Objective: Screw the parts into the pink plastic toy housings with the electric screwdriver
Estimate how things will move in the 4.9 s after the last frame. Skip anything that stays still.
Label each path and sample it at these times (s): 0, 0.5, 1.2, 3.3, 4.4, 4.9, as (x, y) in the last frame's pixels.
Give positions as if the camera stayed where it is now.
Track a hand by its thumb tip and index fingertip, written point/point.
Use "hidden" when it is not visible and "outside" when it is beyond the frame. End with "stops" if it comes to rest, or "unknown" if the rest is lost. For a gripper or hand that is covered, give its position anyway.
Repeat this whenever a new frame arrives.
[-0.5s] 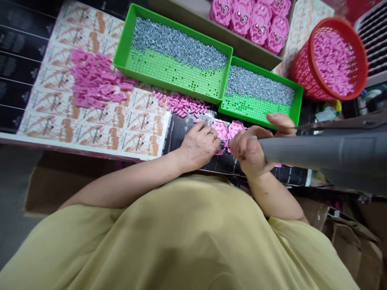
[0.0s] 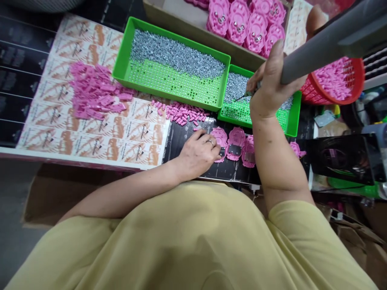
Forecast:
grey electric screwdriver: (330, 44) (341, 67) (359, 104) (326, 172) (313, 150) (322, 140)
left hand: (221, 154)/(217, 148) (219, 131)/(217, 129) (239, 105)/(234, 111) (220, 163)/(218, 160) (214, 159)/(212, 150) (219, 160)/(218, 151)

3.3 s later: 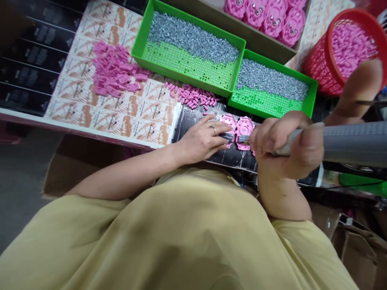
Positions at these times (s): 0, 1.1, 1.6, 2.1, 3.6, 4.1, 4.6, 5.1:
grey electric screwdriver: (345, 143) (330, 128) (342, 115) (357, 100) (360, 99) (360, 99) hidden hidden
pink toy housing with black panel: (227, 130) (226, 132) (226, 131) (226, 130) (172, 130) (158, 123) stops
pink toy housing with dark grey panel: (244, 133) (244, 133) (244, 133) (244, 133) (194, 133) (182, 130) stops
pink toy housing with light grey panel: hidden hidden hidden hidden (211, 141) (200, 140) stops
pink toy housing with light grey panel: hidden hidden hidden hidden (227, 141) (216, 142) stops
pink toy housing with black panel: hidden (287, 152) (287, 152) (287, 152) (244, 146) (231, 154) stops
pink toy housing with light grey panel: (301, 151) (301, 151) (301, 151) (301, 151) (261, 146) (252, 139) hidden hidden
left hand: (228, 147)/(226, 145) (222, 142)/(220, 134) (226, 145)/(227, 136) (225, 146)/(226, 137) (193, 156)/(209, 150) (180, 156)/(195, 142) (176, 148)/(188, 142) (177, 148)/(188, 142)
right hand: (311, 132)/(278, 156) (268, 114)/(220, 123) unknown

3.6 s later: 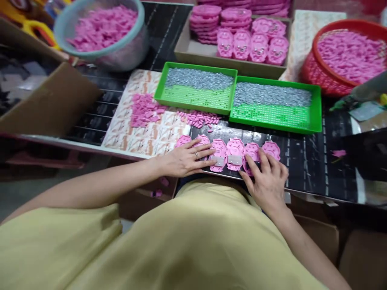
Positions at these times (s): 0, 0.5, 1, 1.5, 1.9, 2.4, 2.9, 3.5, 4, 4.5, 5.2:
pink toy housing with black panel: (183, 148) (170, 144) stops
pink toy housing with dark grey panel: (202, 149) (190, 147) stops
pink toy housing with light grey panel: (218, 155) (208, 154) stops
pink toy housing with light grey panel: (235, 154) (223, 155) stops
pink toy housing with black panel: (252, 157) (238, 163) stops
pink toy housing with light grey panel: (270, 155) (237, 153) stops
left hand: (202, 170)/(216, 163) (191, 170)/(202, 157) (187, 163)/(196, 157) (188, 163)/(197, 157) (187, 161)/(197, 157) (188, 162)/(197, 157) (186, 162)/(190, 152) (186, 162)/(189, 152) (186, 162)/(188, 152) (185, 161)/(188, 152) (189, 162)/(193, 153)
right hand: (242, 172)/(247, 156) (216, 136)/(216, 134) (179, 128)/(178, 127) (173, 131)/(180, 131) (174, 118)/(179, 116) (178, 115)/(183, 120) (182, 120)/(184, 121) (161, 132)/(173, 131) (175, 135)/(176, 126) (177, 121)/(177, 122) (179, 124)/(181, 125)

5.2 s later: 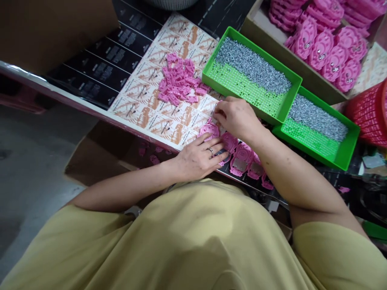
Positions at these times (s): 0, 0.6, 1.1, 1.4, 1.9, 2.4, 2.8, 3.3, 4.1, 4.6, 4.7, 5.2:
left hand: (222, 164)/(228, 154) (224, 166)/(230, 154) (224, 166)/(229, 153) (228, 169)/(234, 155) (240, 175)/(246, 162) (240, 175)/(246, 162) (240, 175)/(246, 161) (249, 181)/(263, 166) (251, 179)/(259, 174) (252, 178)/(259, 174) (253, 179)/(259, 174) (266, 192)/(282, 179)
right hand: (217, 114)/(216, 114) (224, 127)/(230, 129) (226, 128)/(231, 122) (243, 126)/(240, 123) (256, 135)/(251, 130) (239, 137)/(241, 138) (239, 139)/(245, 135) (261, 125)/(254, 121) (255, 146)/(255, 146) (258, 135)/(257, 133) (255, 133)/(252, 131) (291, 149)/(289, 146)

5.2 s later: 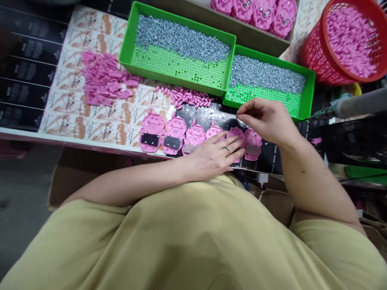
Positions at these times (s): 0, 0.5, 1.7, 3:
left hand: (232, 167)/(242, 150) (231, 160)/(238, 151) (237, 165)/(245, 150) (245, 161)/(254, 156)
right hand: (237, 116)/(236, 115) (228, 126)/(229, 127) unknown

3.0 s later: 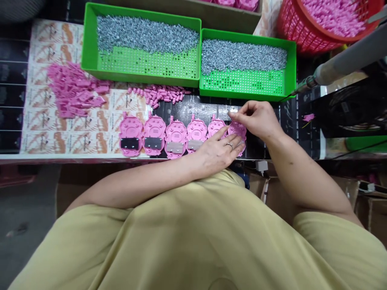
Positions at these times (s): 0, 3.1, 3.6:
right hand: (227, 115)/(236, 119) (267, 115)/(262, 117) (302, 117)/(299, 111)

